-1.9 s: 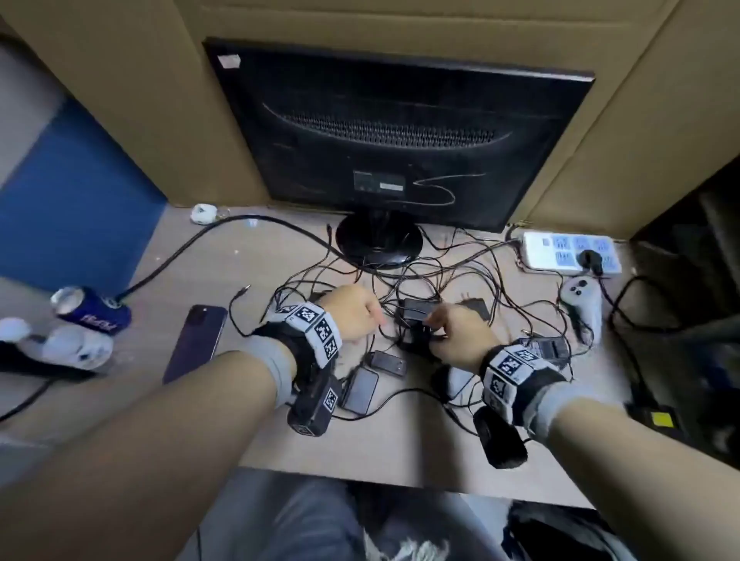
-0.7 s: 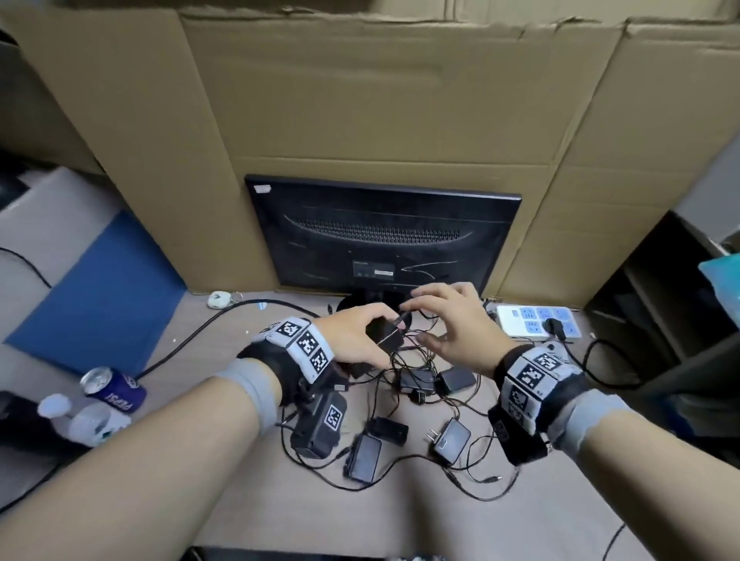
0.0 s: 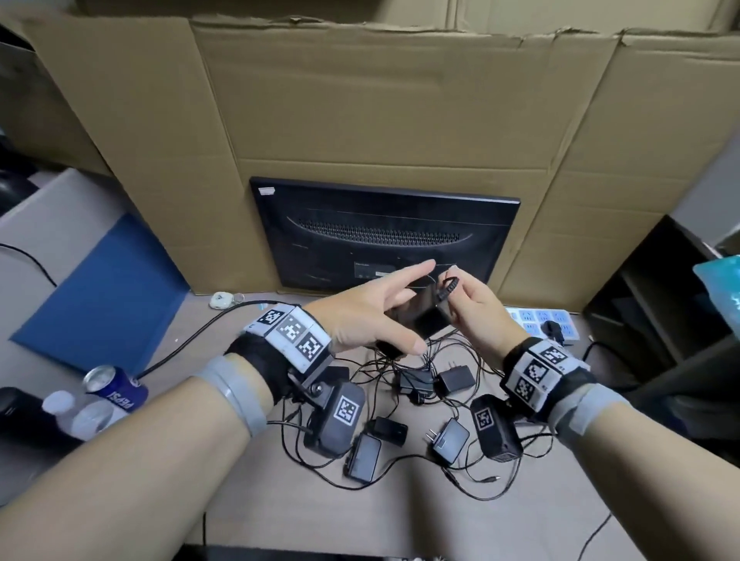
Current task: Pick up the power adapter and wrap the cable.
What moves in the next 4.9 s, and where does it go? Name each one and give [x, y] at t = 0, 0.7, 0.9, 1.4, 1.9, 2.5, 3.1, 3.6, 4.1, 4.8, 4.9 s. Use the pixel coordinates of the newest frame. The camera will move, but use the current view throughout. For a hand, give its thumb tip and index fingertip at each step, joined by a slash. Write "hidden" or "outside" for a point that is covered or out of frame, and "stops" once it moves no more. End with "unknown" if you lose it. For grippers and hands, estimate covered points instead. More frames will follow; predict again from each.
black power adapter with cable: [419, 317] [366, 282] [348, 280] [366, 293] [407, 359] [444, 479] [392, 446] [401, 435] [409, 436] [389, 397] [386, 395]
left hand: [422, 353]/[435, 269] [395, 279]/[385, 282] [378, 278]/[365, 278] [372, 306]/[378, 297] [412, 380]/[418, 364] [439, 507]/[447, 446] [403, 448]/[393, 428] [412, 452]/[414, 421] [412, 453]/[420, 404] [395, 390]/[390, 380] [394, 390]/[387, 379]
right hand: [442, 275]/[438, 301] [396, 314]/[401, 347] [379, 311]/[404, 332] [371, 254]/[381, 265] [408, 331]/[419, 328] [441, 443]/[446, 443] [401, 482]/[414, 483] [412, 441]/[423, 439] [418, 412]/[420, 413] [400, 420]/[412, 430] [401, 416]/[419, 425]

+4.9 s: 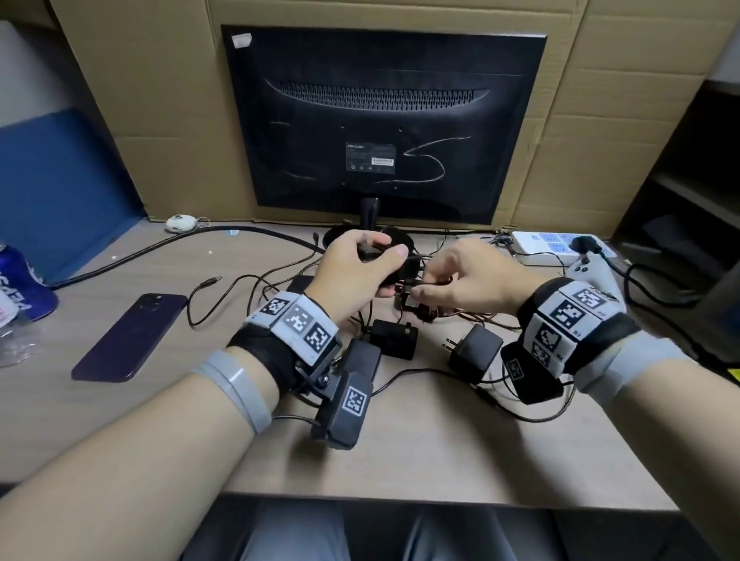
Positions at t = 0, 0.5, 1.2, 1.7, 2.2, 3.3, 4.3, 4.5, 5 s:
black power adapter with cable: [391, 261] [392, 272] [407, 265] [379, 255] [410, 273] [370, 258] [412, 229] [404, 229] [366, 223]
left hand: [403, 246]/[391, 243] [405, 294]/[411, 263] [418, 278]/[425, 244] [412, 259]/[393, 236] [438, 296]/[427, 257] [394, 273]/[379, 240] [435, 231]/[421, 207] [428, 224]/[406, 203] [391, 222]/[366, 200]
right hand: [412, 289]/[437, 301] [407, 271]/[431, 266] [434, 268]/[427, 288] [412, 295]/[434, 304] [426, 257]/[450, 257] [423, 264]/[439, 281] [426, 282]/[423, 292] [431, 299]/[426, 302] [436, 280]/[450, 284]

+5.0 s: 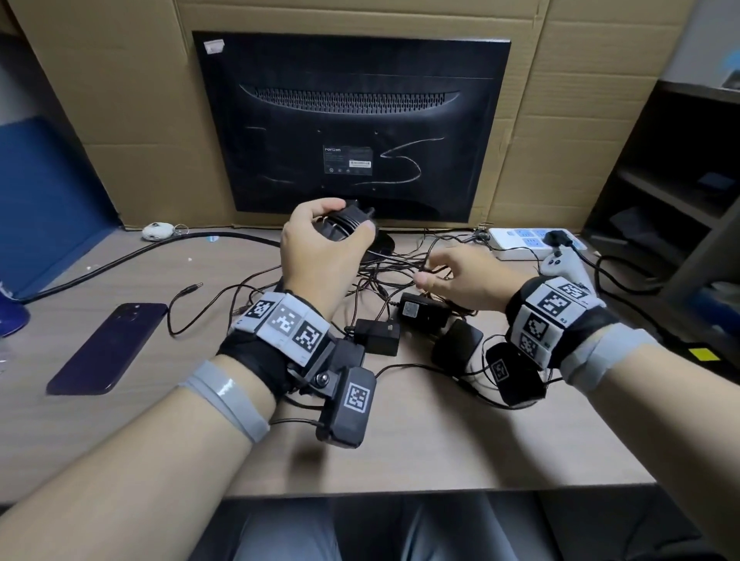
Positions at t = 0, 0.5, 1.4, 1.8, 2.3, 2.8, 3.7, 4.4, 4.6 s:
black power adapter with cable: [343, 223] [358, 235] [383, 271] [403, 271] [393, 234] [348, 249] [343, 252] [360, 267] [375, 282]
left hand: [368, 221]/[343, 201] [381, 232]/[360, 209] [414, 286]/[401, 253] [419, 289]/[422, 233] [411, 242]/[405, 215] [376, 244]/[341, 229] [361, 262]/[340, 236] [379, 284]/[363, 250] [399, 306]/[388, 268]
right hand: [415, 277]/[429, 281] [432, 286]/[439, 261] [410, 249]/[424, 254] [425, 240]/[427, 258] [418, 254]/[415, 291] [405, 281]/[418, 290] [414, 285]/[422, 292] [442, 231]/[443, 236] [443, 216]/[452, 217]

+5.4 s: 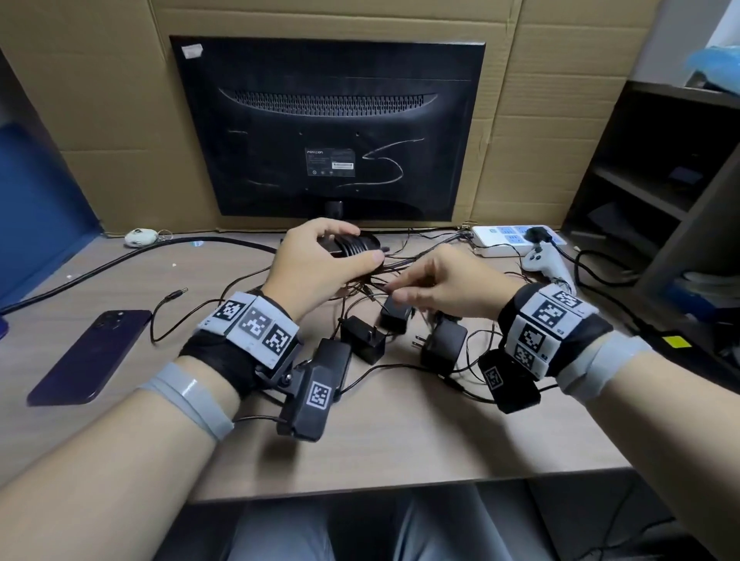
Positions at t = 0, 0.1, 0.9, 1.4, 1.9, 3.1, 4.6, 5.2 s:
black power adapter with cable: [355, 249] [348, 259] [363, 273] [358, 279] [350, 276] [346, 275] [364, 286] [369, 275]
left hand: [384, 252]/[363, 232] [377, 269]/[358, 243] [385, 279]/[370, 236] [369, 296]/[366, 258] [365, 273]/[356, 253] [359, 268]/[358, 257] [379, 297]/[380, 263] [387, 290]/[372, 256]
right hand: [397, 295]/[390, 291] [392, 293]/[390, 292] [394, 246]/[391, 248] [380, 265]/[385, 253] [382, 262]/[387, 254] [378, 291]/[376, 282] [380, 286]/[397, 272] [389, 255]/[390, 250]

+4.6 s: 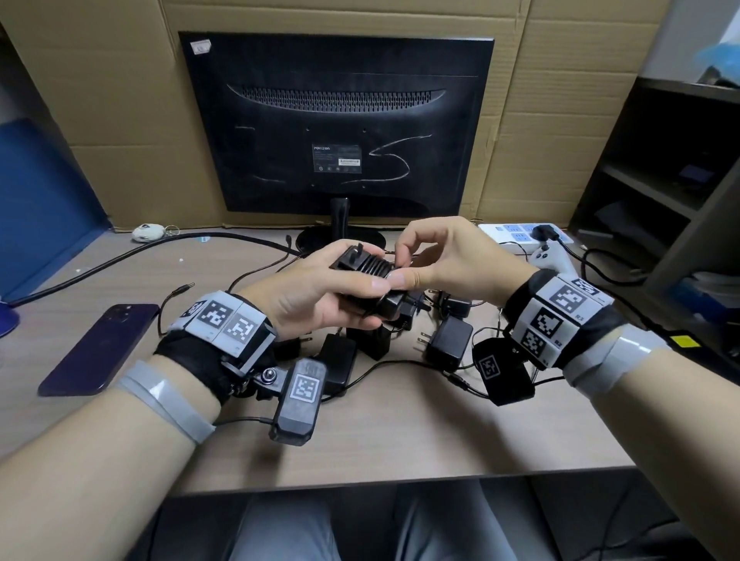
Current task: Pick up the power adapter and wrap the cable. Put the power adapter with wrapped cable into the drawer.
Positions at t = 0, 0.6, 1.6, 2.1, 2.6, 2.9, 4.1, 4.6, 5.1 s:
black power adapter with cable: [371, 281] [375, 271] [410, 282] [465, 294] [534, 349] [612, 405] outside outside outside
left hand: [386, 292]/[387, 259] [394, 285]/[379, 251] [435, 297]/[414, 267] [497, 291]/[480, 272] [565, 349]/[543, 327] [654, 406]/[615, 378] outside outside outside
right hand: [386, 282]/[404, 268] [396, 251]/[397, 246] [420, 262]/[423, 270] [486, 267]/[486, 277] [552, 322]/[554, 329] [669, 371]/[666, 402] outside outside outside

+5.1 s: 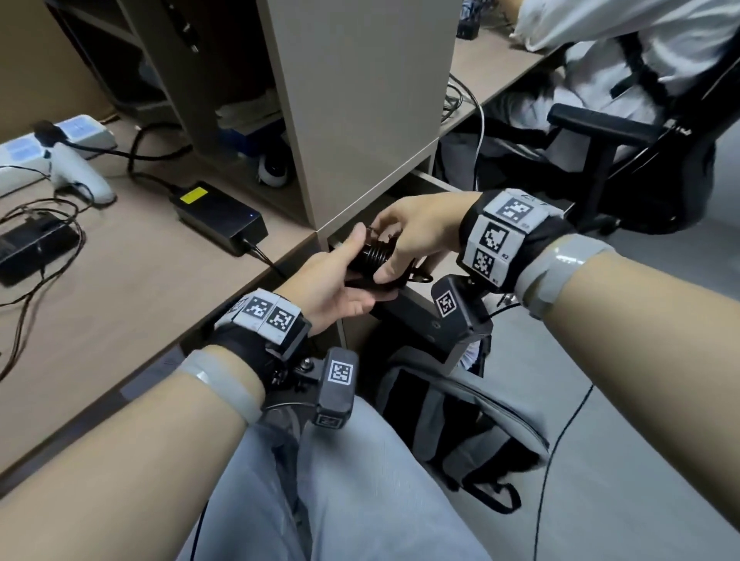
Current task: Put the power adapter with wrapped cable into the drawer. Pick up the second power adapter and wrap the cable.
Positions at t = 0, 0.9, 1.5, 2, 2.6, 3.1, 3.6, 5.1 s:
black power adapter with cable: [379, 260] [386, 244] [369, 244] [355, 244] hidden hidden hidden hidden
left hand: [365, 228]/[384, 254] [389, 272]/[380, 305] [363, 258]/[347, 291] [366, 279]/[352, 296] outside outside outside outside
right hand: [381, 283]/[373, 253] [384, 262]/[400, 248] unknown

